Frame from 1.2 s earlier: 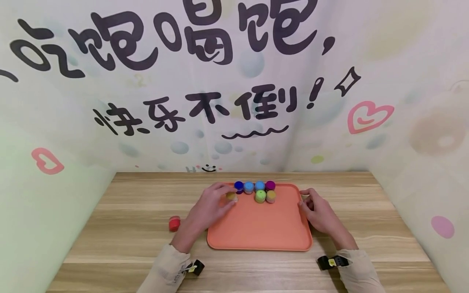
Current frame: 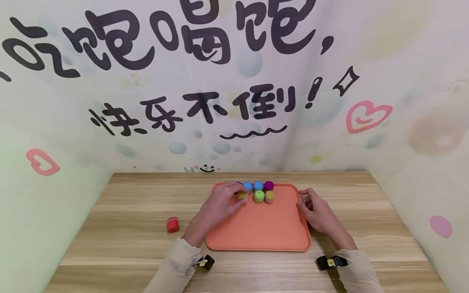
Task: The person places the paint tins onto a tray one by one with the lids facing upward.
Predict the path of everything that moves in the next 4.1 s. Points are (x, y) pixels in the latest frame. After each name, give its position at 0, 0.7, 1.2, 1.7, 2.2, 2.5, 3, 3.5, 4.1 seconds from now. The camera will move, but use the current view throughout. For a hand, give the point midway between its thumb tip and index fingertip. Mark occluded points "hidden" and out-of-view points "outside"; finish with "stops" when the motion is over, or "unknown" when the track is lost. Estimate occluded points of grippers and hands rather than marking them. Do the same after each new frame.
left hand: (247, 197) (251, 199) (251, 200) (251, 200) (252, 198) (252, 198) (249, 201) (238, 201) (225, 204)

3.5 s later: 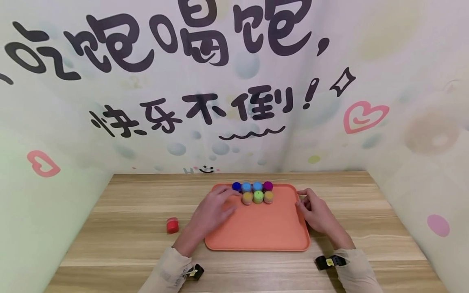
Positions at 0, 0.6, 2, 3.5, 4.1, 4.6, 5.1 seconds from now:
red paint tin: (172, 225) (172, 225) hidden (175, 222) (184, 218) (190, 213) (200, 209)
left hand: (237, 201) (224, 204) (196, 215) (183, 218) (189, 219) (194, 212) (204, 211)

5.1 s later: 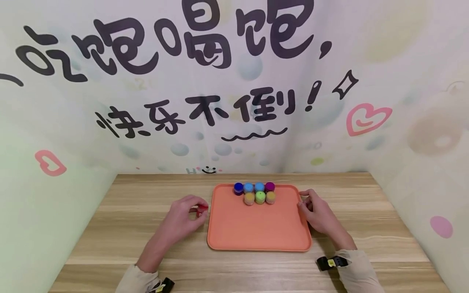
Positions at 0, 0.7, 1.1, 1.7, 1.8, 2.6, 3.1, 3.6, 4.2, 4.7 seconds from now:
red paint tin: (202, 209) (218, 205) (227, 202) (237, 200) stops
left hand: (207, 211) (222, 205) (230, 204) (240, 201) stops

